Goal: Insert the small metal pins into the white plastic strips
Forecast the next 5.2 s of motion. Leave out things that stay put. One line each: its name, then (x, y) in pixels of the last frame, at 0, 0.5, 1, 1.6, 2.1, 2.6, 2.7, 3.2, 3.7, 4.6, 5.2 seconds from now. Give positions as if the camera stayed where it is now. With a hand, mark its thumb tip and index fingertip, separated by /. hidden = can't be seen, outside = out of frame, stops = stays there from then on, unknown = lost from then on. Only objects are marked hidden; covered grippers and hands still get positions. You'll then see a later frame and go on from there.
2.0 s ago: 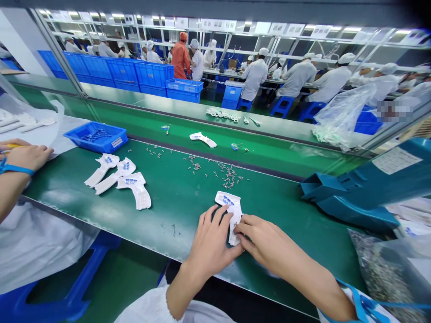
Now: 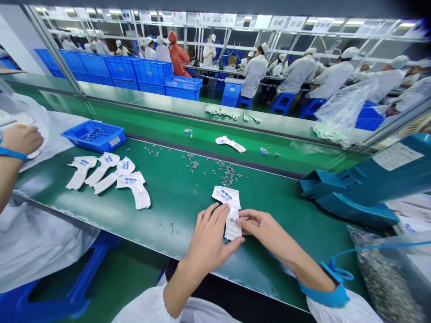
white plastic strip with blue print: (232, 207) (224, 187) (243, 134) (301, 147) stops
white plastic strip with blue print: (136, 188) (136, 188) (136, 188) (152, 192) (228, 207) (231, 203) (231, 203) (230, 209) (228, 206) (234, 205) (235, 203)
left hand: (241, 239)/(234, 210) (235, 229)/(230, 204) (221, 222)/(224, 207) (162, 209)/(159, 197) (225, 216)/(227, 207) (226, 215)/(229, 214) (225, 213)/(227, 214) (232, 227)/(230, 205) (232, 227)/(228, 205) (229, 223)/(230, 209) (234, 226)/(235, 229)
right hand: (234, 218)/(233, 218) (234, 210)/(233, 211) (235, 153)/(229, 149) (255, 181)/(250, 180) (243, 191)/(235, 185) (230, 205)/(224, 201) (228, 205)/(224, 201) (232, 214)/(223, 207) (230, 212)/(220, 205) (241, 192)/(237, 194) (237, 223)/(227, 213)

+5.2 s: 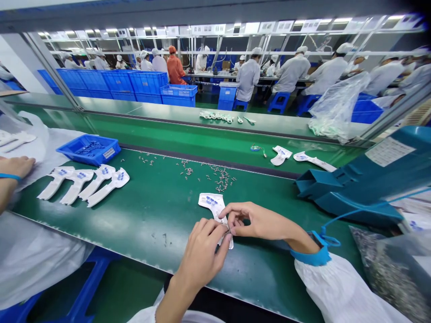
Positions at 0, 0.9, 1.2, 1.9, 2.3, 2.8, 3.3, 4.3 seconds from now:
white plastic strip with blue print: (219, 213) (218, 216) (218, 216) (206, 209) (255, 143) stops
white plastic strip with blue print: (109, 187) (109, 187) (109, 187) (109, 187) (109, 187) (141, 197) (193, 215) (203, 224)
white plastic strip with blue print: (97, 180) (97, 180) (97, 180) (97, 180) (97, 180) (125, 190) (172, 199) (181, 200)
left hand: (227, 235)/(229, 237) (229, 236)/(221, 213) (229, 236)/(221, 212) (218, 228)/(212, 203) (206, 224)/(204, 202) (134, 208)/(135, 199) (192, 232)/(192, 221) (210, 240)/(207, 223)
right hand: (229, 231)/(220, 221) (225, 222)/(232, 229) (224, 222)/(229, 215) (218, 215)/(217, 211) (240, 160)/(237, 160) (234, 170)/(231, 171) (236, 173)/(233, 174) (205, 224)/(202, 214)

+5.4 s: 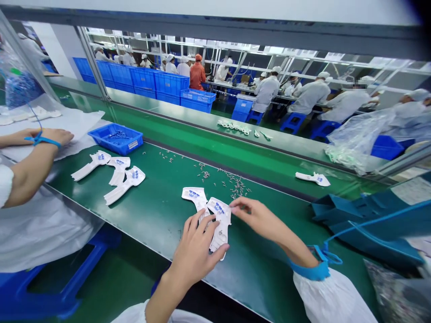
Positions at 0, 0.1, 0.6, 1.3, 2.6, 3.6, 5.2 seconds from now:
white plastic strip with blue print: (221, 224) (222, 223) (224, 224) (226, 220) (225, 219) (222, 216) (303, 162)
left hand: (225, 244)/(223, 225) (224, 244)/(222, 225) (224, 242)/(222, 224) (218, 235)/(221, 234) (226, 245)/(224, 230) (224, 240)/(222, 224) unknown
right hand: (235, 208)/(232, 206) (250, 197)/(244, 192) (252, 193)/(251, 192) (221, 230)/(224, 234) (226, 229)/(227, 235) (220, 224)/(225, 206) (252, 186)/(248, 185)

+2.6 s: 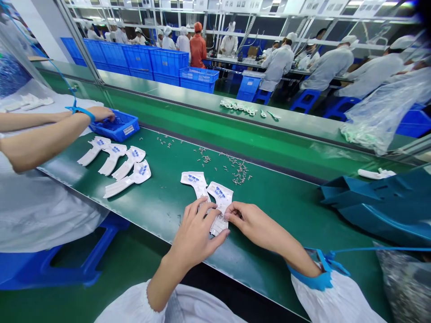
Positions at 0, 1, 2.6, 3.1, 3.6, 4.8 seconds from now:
white plastic strip with blue print: (221, 206) (217, 204) outside stops
white plastic strip with blue print: (198, 184) (198, 184) (198, 184) (198, 184) (198, 184) (215, 203)
right hand: (226, 215)/(226, 221) (219, 210)/(225, 192) (255, 171)/(251, 170) (260, 176)/(258, 177) (257, 176)/(256, 179) (219, 211)/(220, 212)

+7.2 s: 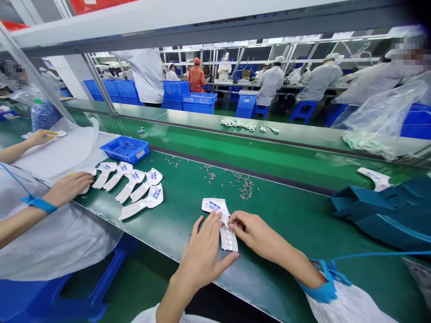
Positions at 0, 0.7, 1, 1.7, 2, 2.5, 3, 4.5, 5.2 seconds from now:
white plastic strip with blue print: (224, 220) (225, 216) (242, 184) (308, 156) stops
white plastic strip with blue print: (143, 203) (143, 203) (143, 203) (150, 201) (191, 212) (232, 216) (231, 220) (235, 227) (237, 226)
left hand: (237, 255)/(229, 227) (235, 254)/(231, 220) (227, 244)/(223, 213) (149, 210)/(150, 204) (193, 226)/(197, 216) (238, 230)/(238, 226) (220, 235)/(227, 220) (236, 253)/(235, 229) (237, 252)/(236, 228)
right hand: (230, 224)/(230, 227) (224, 226)/(223, 224) (245, 192)/(243, 192) (266, 194)/(260, 193) (278, 198)/(269, 196) (243, 218)/(237, 213) (243, 227)/(238, 219) (249, 201)/(244, 198) (246, 218)/(245, 223)

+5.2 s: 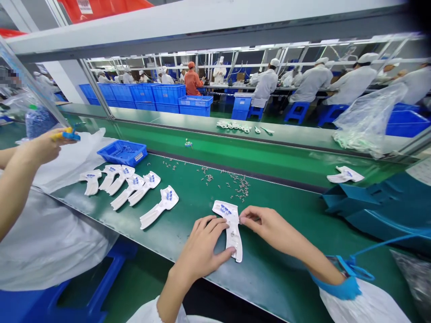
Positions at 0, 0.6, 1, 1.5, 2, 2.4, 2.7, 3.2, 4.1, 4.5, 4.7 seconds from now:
white plastic strip with blue print: (232, 225) (229, 225) (226, 226) (245, 169) (320, 171) stops
white plastic strip with blue print: (160, 207) (160, 207) (160, 207) (160, 207) (160, 206) (212, 221) (235, 224) stops
left hand: (234, 252)/(233, 228) (234, 251)/(232, 228) (230, 247)/(230, 222) (219, 233)/(220, 212) (158, 217)/(158, 208) (216, 238)/(212, 225) (242, 248)/(238, 229) (239, 245)/(238, 230) (235, 243)/(239, 246) (240, 246)/(236, 226) (242, 248)/(238, 226)
right hand: (242, 218)/(241, 223) (238, 230)/(239, 238) (233, 224)/(235, 219) (245, 177)/(243, 182) (249, 190)/(244, 190) (259, 195)/(253, 191) (260, 198)/(252, 193) (259, 206)/(257, 207) (238, 236)/(234, 236) (242, 232)/(235, 227) (242, 232)/(234, 228)

